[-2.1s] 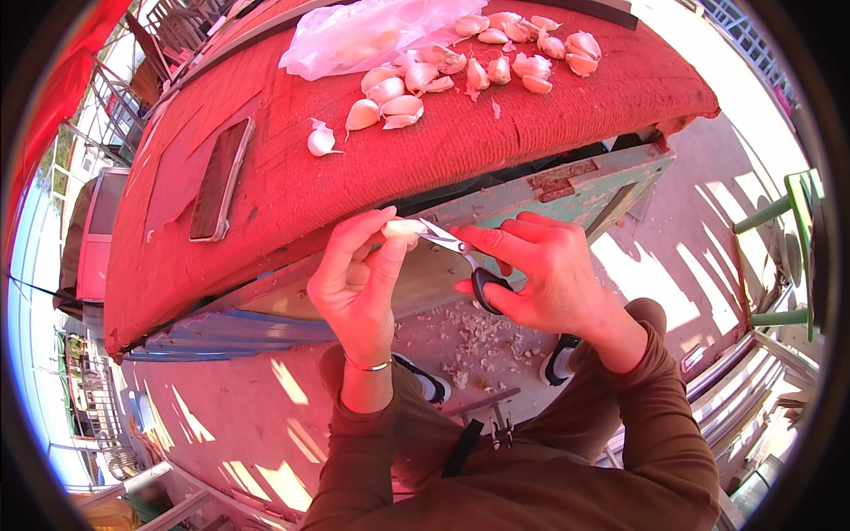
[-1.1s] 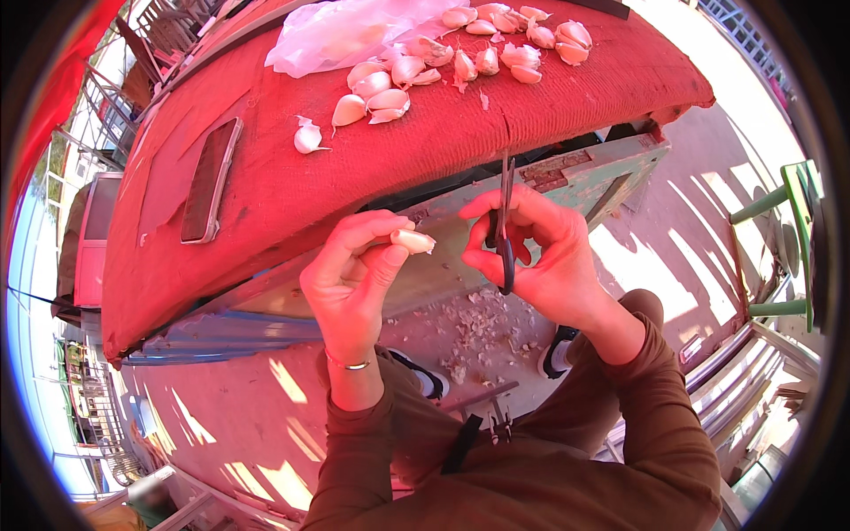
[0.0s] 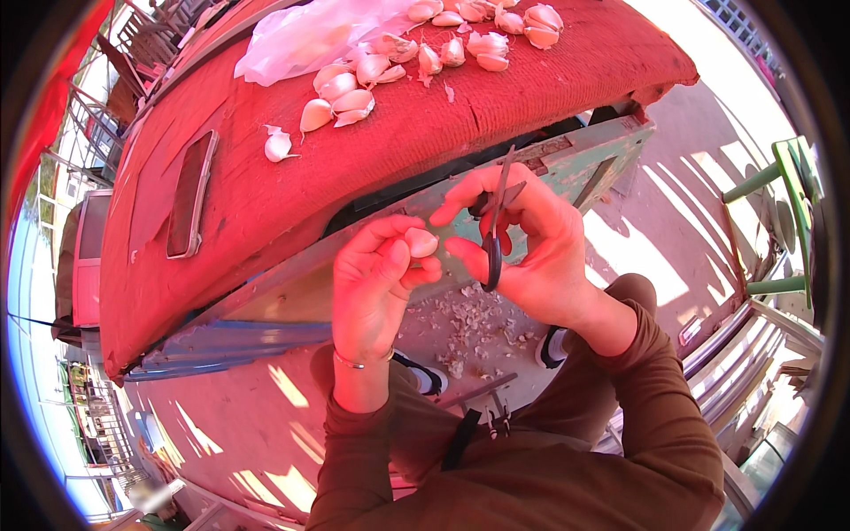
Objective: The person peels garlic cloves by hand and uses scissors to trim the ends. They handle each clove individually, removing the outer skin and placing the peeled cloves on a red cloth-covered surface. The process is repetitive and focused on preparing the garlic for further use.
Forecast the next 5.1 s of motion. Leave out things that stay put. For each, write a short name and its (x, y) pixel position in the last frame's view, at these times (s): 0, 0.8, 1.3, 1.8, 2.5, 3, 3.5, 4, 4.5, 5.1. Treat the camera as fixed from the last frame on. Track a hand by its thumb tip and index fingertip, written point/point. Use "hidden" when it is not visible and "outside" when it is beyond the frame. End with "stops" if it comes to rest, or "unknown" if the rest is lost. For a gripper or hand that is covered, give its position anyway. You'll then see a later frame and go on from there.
garlic clove: (420, 243) (418, 228) (433, 231) (430, 230) (426, 233) (432, 241) (433, 243) (435, 241) (404, 223) (381, 224)
black-handled scissors: (494, 219) (486, 206) (486, 199) (495, 195) (499, 201) (495, 215) (494, 215) (494, 218) (476, 205) (445, 244)
left hand: (393, 245)/(411, 222) (414, 239)/(397, 222) (431, 245)/(415, 231) (421, 243)/(406, 229) (410, 237)/(410, 214) (414, 241)/(421, 220) (412, 246)/(421, 225) (421, 240)/(420, 226) (388, 238)/(388, 226) (381, 238)/(369, 233)
right hand: (454, 249)/(457, 200) (447, 241)/(453, 194) (446, 235)/(453, 195) (455, 233)/(459, 193) (464, 234)/(471, 198) (458, 243)/(465, 204) (462, 250)/(463, 209) (466, 251)/(468, 218) (457, 238)/(457, 199) (446, 264)/(432, 212)

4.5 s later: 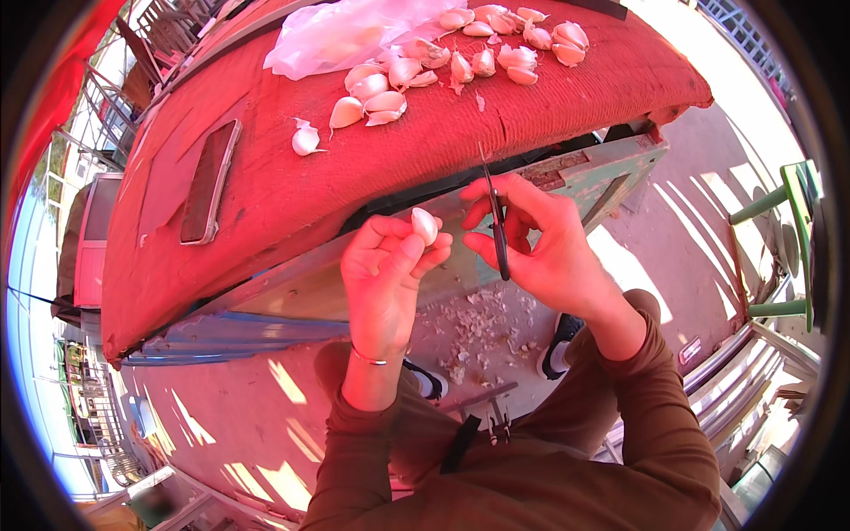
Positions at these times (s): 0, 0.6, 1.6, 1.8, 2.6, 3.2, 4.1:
garlic clove: (424, 226) (402, 224) stops
black-handled scissors: (495, 212) (461, 249) (463, 247) (463, 249) (461, 255) (466, 248) (461, 247)
left hand: (407, 239)/(408, 228) (401, 239)/(389, 233) (410, 240)/(392, 231) (410, 240)/(394, 231) (411, 242)/(388, 233) (399, 240)/(394, 225) (390, 237)/(395, 222)
right hand: (475, 243)/(477, 205) (462, 268)/(452, 217) (464, 271)/(454, 222) (463, 270)/(454, 224) (462, 283)/(452, 237) (463, 282)/(456, 233) (462, 276)/(453, 227)

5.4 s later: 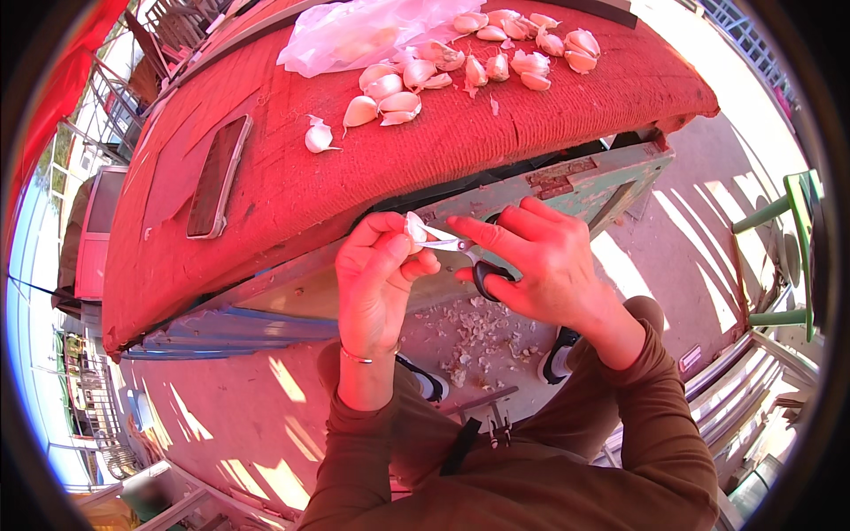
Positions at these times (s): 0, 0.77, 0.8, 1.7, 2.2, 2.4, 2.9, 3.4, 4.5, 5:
garlic clove: (414, 232) (421, 238) (421, 239) (450, 230) (465, 227) (467, 228) (467, 230) (474, 236) (466, 226) (464, 224)
black-handled scissors: (471, 255) (621, 118) (639, 96) (605, 46) stops
left hand: (392, 239)/(403, 219) (408, 244)/(410, 226) (409, 243)/(410, 226) (453, 240)/(434, 224) (461, 232)/(454, 227) (463, 233)/(459, 227) (467, 237)/(455, 228) (475, 247)/(458, 231) (462, 233)/(455, 225) (453, 228)/(457, 216)
right hand: (481, 270)/(460, 221) (600, 147)/(627, 127) (615, 124)/(643, 109) (475, 235)/(476, 220) (500, 229)/(505, 218) (491, 242)/(491, 229) (506, 224)/(510, 219) (495, 232)/(502, 223) (501, 220)/(508, 213) (503, 213)/(511, 206)

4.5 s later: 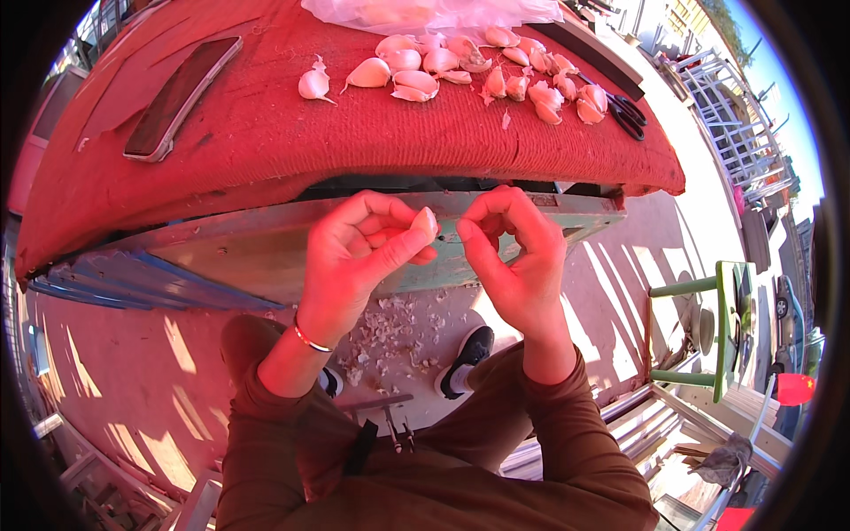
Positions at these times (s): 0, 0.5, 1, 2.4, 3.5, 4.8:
garlic clove: (425, 224) (424, 222) (426, 226) (417, 229) (424, 245) (424, 238)
left hand: (420, 231)/(413, 220) (413, 223)/(416, 213) (417, 228)/(417, 216) (415, 246)/(409, 212) (419, 253)/(422, 223) (424, 249)/(418, 221)
right hand: (461, 228)/(471, 224) (464, 222)/(475, 217) (441, 248)/(451, 240) (444, 243)/(440, 223) (443, 264)/(448, 244) (453, 244)/(460, 237)

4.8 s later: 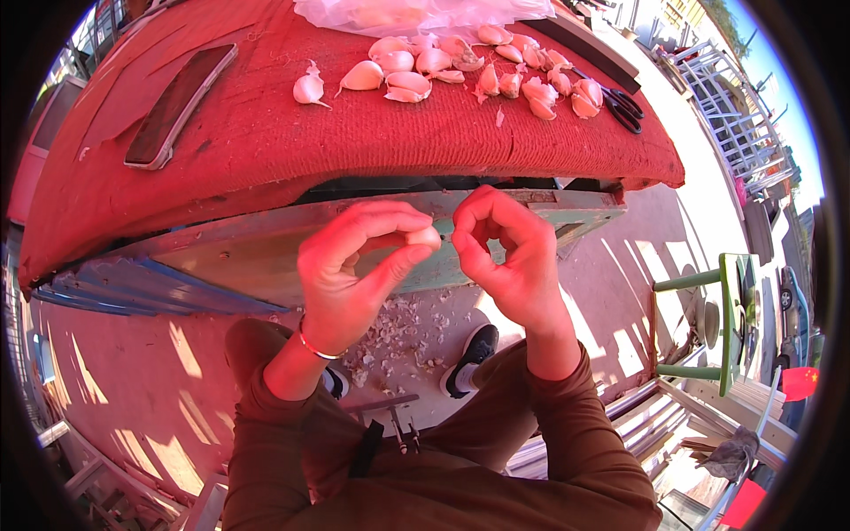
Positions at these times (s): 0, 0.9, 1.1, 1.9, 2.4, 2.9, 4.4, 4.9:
left hand: (425, 249)/(418, 221) (412, 241)/(422, 222) (411, 243)/(423, 225) (412, 244)/(425, 230) (414, 246)/(426, 233) (414, 248)/(427, 232) (407, 253)/(406, 233) (406, 259)/(403, 232)
right hand: (454, 242)/(460, 236) (443, 267)/(443, 242) (443, 268)/(442, 243) (441, 274)/(444, 249) (443, 275)/(451, 253) (449, 265)/(451, 248) (443, 258)/(450, 246) (438, 266)/(444, 239)

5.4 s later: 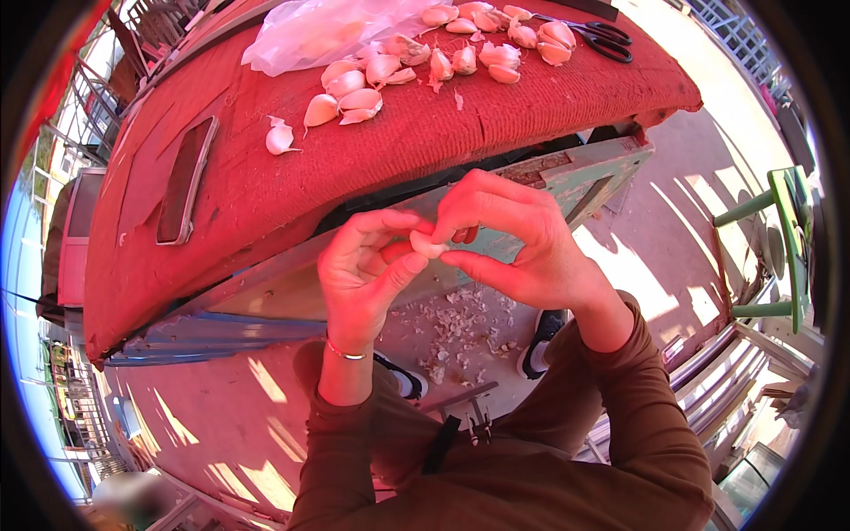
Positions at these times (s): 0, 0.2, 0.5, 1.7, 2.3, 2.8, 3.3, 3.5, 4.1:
left hand: (422, 256)/(406, 219) (420, 257)/(408, 222) (421, 254)/(412, 225) (409, 244)/(398, 219) (399, 239)/(400, 218) (407, 236)/(407, 220) (410, 236)/(419, 233) (412, 237)/(424, 238) (414, 234)/(425, 238)
right hand: (451, 261)/(444, 240) (451, 264)/(442, 242) (451, 267)/(444, 245) (469, 243)/(465, 234) (463, 237)/(453, 222) (466, 252)/(450, 242) (450, 265)/(439, 245) stops

